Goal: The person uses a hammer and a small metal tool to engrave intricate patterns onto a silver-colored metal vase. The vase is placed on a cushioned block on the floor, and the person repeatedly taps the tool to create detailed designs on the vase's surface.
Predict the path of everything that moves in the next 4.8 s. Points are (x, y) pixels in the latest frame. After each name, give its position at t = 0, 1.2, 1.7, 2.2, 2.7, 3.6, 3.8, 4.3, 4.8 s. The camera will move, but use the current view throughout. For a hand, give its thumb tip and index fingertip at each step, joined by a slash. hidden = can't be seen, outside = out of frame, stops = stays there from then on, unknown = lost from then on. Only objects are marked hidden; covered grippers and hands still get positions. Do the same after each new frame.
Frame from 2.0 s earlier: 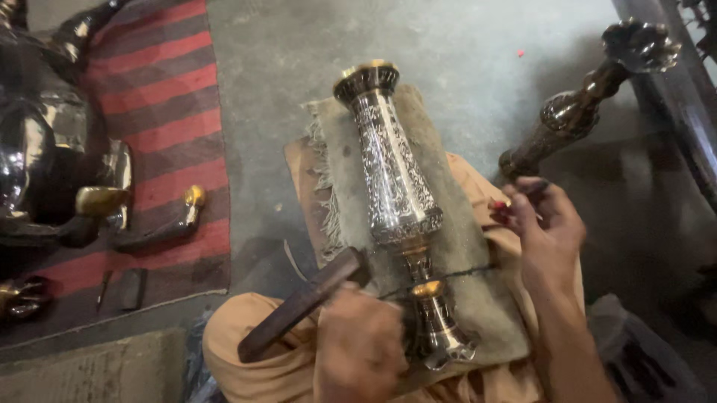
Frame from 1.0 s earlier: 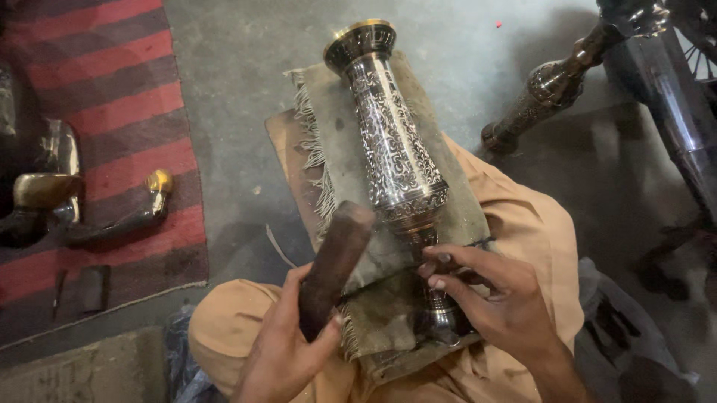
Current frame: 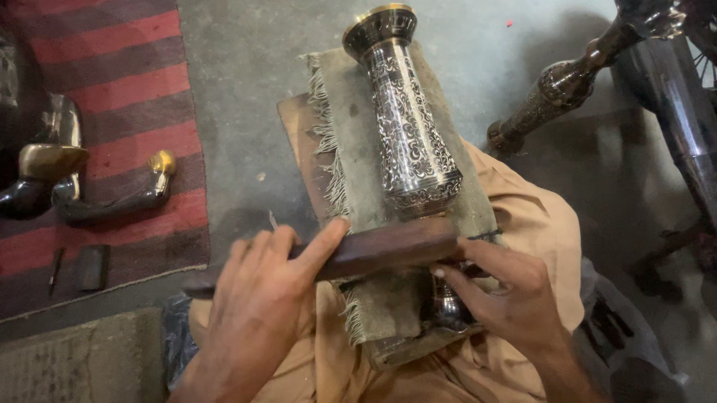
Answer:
dark wooden mallet stick: (334, 257) (328, 235) (303, 186) (280, 147) (310, 116) (325, 107) (316, 102) (301, 120) (282, 137)
small metal engraving chisel: (440, 262) hidden hidden (398, 187) (407, 154) (412, 159) (401, 155) (395, 166) (385, 189)
left hand: (323, 286)/(339, 215) (305, 266)/(320, 193) (291, 214)/(301, 151) (270, 182)/(284, 112) (290, 155)/(307, 87) (290, 163)/(317, 82) (280, 144)/(302, 67) (273, 159)/(288, 91) (255, 168)/(292, 108)
right hand: (444, 273)/(448, 244) (429, 256)/(426, 231) (411, 215)/(412, 190) (397, 197)/(398, 171) (411, 174)/(410, 144) (412, 176)/(412, 145) (403, 175)/(401, 147) (395, 183)/(399, 151) (387, 197)/(386, 175)

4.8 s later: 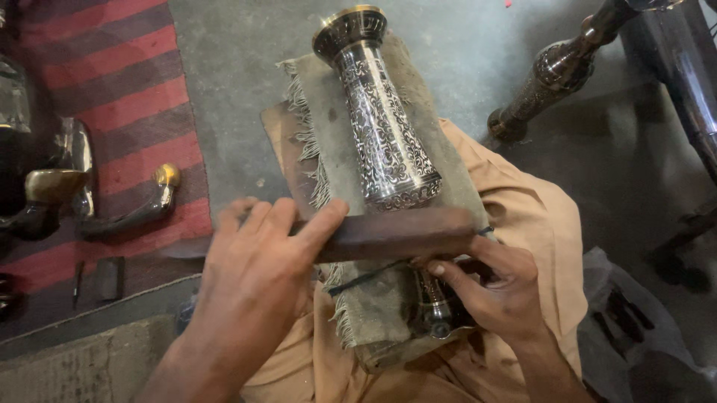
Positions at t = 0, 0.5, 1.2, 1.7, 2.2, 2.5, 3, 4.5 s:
dark wooden mallet stick: (330, 240) (343, 233) (322, 247) (302, 223) (368, 240) (363, 241) (351, 250) (309, 258)
small metal engraving chisel: (432, 259) (429, 257) (428, 267) (443, 260) (442, 265) (433, 268) (425, 270) (415, 279)
left hand: (302, 264)/(338, 203) (303, 274)/(332, 206) (294, 265)/(334, 205) (340, 260)/(318, 205) (337, 286)/(354, 218) (314, 274)/(355, 204) (309, 287)/(342, 215) (292, 267)/(332, 220)
right hand: (435, 267)/(433, 245) (431, 273)/(427, 243) (431, 280)/(426, 253) (444, 271)/(439, 245) (442, 279)/(438, 253) (431, 287)/(431, 259) (422, 285)/(421, 260) (414, 290)/(410, 264)

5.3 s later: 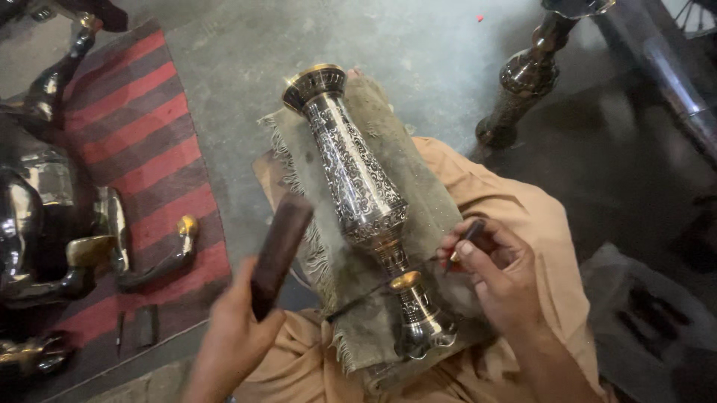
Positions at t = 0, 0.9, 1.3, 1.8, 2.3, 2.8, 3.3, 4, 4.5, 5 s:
dark wooden mallet stick: (271, 274) (260, 330) (247, 337) (278, 328) (245, 331) (256, 314) (255, 310) (269, 299) (280, 303) (277, 301)
small metal engraving chisel: (463, 243) (472, 248) (391, 278) (367, 286) (372, 305) (373, 291) (368, 288) (378, 285) (396, 286) (396, 288)
engraved silver vase: (371, 210) (352, 211) stops
left hand: (280, 309)/(259, 261) (438, 355)/(448, 343) (302, 320)/(284, 300) (291, 357)/(279, 303) (250, 345)/(245, 285) (253, 336)/(242, 279) (265, 336)/(240, 271) (269, 330)/(259, 272) (278, 316)/(270, 266) (270, 317)/(274, 265)
right hand: (464, 246)/(458, 233) (474, 248)/(472, 230) (391, 296)/(380, 271) (372, 305)/(361, 273) (379, 311)/(362, 283) (380, 299)/(369, 270) (376, 304)/(364, 276) (386, 298)/(373, 270) (403, 293)/(392, 269) (400, 296)/(389, 268)

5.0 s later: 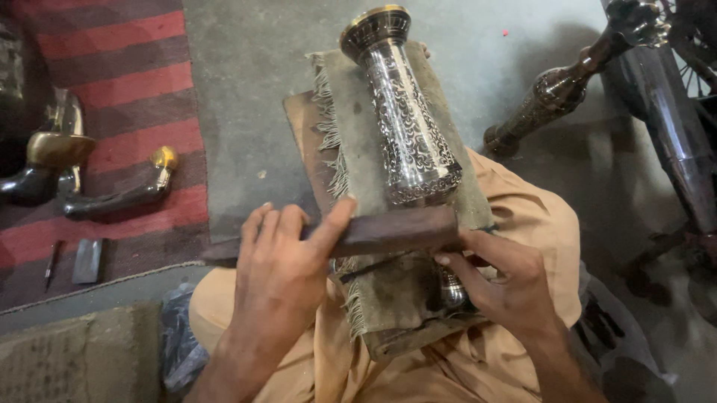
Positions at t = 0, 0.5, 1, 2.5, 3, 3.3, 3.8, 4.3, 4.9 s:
dark wooden mallet stick: (338, 238) (328, 241) (358, 230) (356, 236) (361, 228) (369, 219) (354, 219) (358, 217) (397, 202)
small metal engraving chisel: (446, 251) (445, 245) (459, 240) (445, 260) (446, 255) (449, 245) (449, 250) (464, 237) (456, 242)
left hand: (316, 256)/(346, 199) (312, 261)/(337, 200) (361, 279)/(347, 218) (325, 249)/(366, 194) (332, 248)/(362, 194) (329, 246)/(366, 191) (326, 231)/(364, 182) (339, 258)/(349, 192) (355, 224)/(406, 164)
right hand: (447, 260)/(444, 230) (446, 260)/(446, 233) (456, 253)/(455, 226) (445, 264)/(453, 252) (448, 260)/(446, 239) (450, 258)/(450, 232) (448, 260)/(448, 236) (464, 247)/(459, 222) (457, 252)/(459, 235)

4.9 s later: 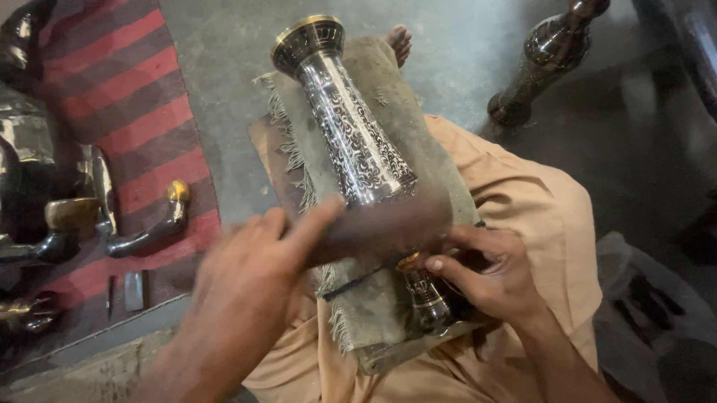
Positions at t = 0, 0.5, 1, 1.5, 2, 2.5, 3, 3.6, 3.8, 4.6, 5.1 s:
dark wooden mallet stick: (325, 238) (310, 220) (302, 233) (325, 205) (302, 213) (303, 190) (267, 259) (246, 288) (246, 288) (262, 284) (259, 287)
small metal engraving chisel: (431, 252) (423, 245) (420, 248) (416, 236) (415, 236) (406, 229) (444, 209) (452, 204) (439, 214) (376, 253) (368, 252)
engraved silver vase: (375, 176) (375, 176) (375, 176) (375, 176) (375, 176) (375, 176) (375, 176) (357, 169) (353, 167) (375, 164) (375, 164)
left hand: (293, 263)/(331, 195) (286, 263)/(304, 187) (287, 258)/(321, 196) (290, 238)/(320, 181) (288, 227)/(323, 168) (278, 220)/(309, 152) (284, 286)/(271, 233) (453, 304)/(444, 299) (420, 311)/(429, 300) (275, 310)/(266, 285) (264, 323)/(256, 270)
right hand: (433, 263)/(434, 243) (426, 257)/(421, 231) (419, 260)/(415, 238) (419, 252)/(414, 227) (416, 248)/(408, 231) (410, 245)/(401, 220) (442, 215)/(439, 197) (447, 203)/(449, 180) (438, 213)/(436, 194) (376, 272)/(370, 246) (375, 272)/(365, 238)

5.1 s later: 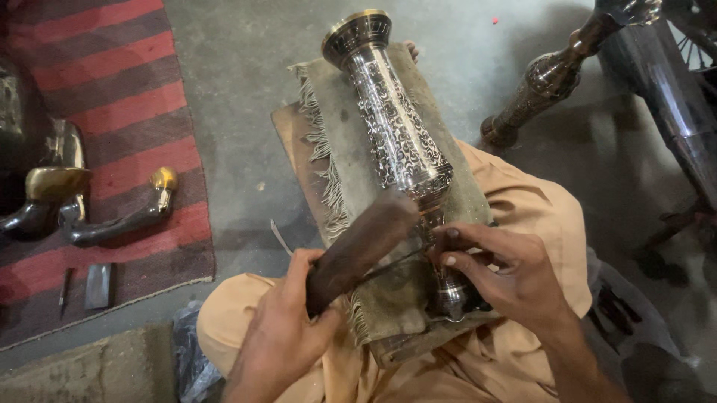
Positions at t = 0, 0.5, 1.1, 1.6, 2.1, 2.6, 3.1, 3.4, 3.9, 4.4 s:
dark wooden mallet stick: (336, 271) (350, 247) (350, 249) (368, 241) (367, 239) (375, 226) (371, 228) (374, 224) (388, 219) (408, 206)
small metal engraving chisel: (445, 242) (444, 247) (446, 247) (453, 248) (462, 248) (465, 238) (465, 245) (477, 231) (475, 238) (478, 229)
left hand: (334, 309)/(324, 256) (325, 284)/(337, 223) (327, 285)/(338, 221) (336, 279)/(353, 215) (341, 258)/(364, 206) (350, 256)/(370, 200) (351, 250)/(369, 188) (351, 263)/(354, 205) (355, 236)/(394, 176) (368, 246)/(390, 176)
right hand: (450, 262)/(443, 228) (450, 263)/(447, 231) (448, 262)/(445, 235) (455, 262)/(453, 238) (461, 258)/(458, 240) (470, 255)/(465, 226) (466, 254)/(460, 232) (477, 245)/(469, 215) (477, 247)/(477, 224) (481, 244)/(478, 214)

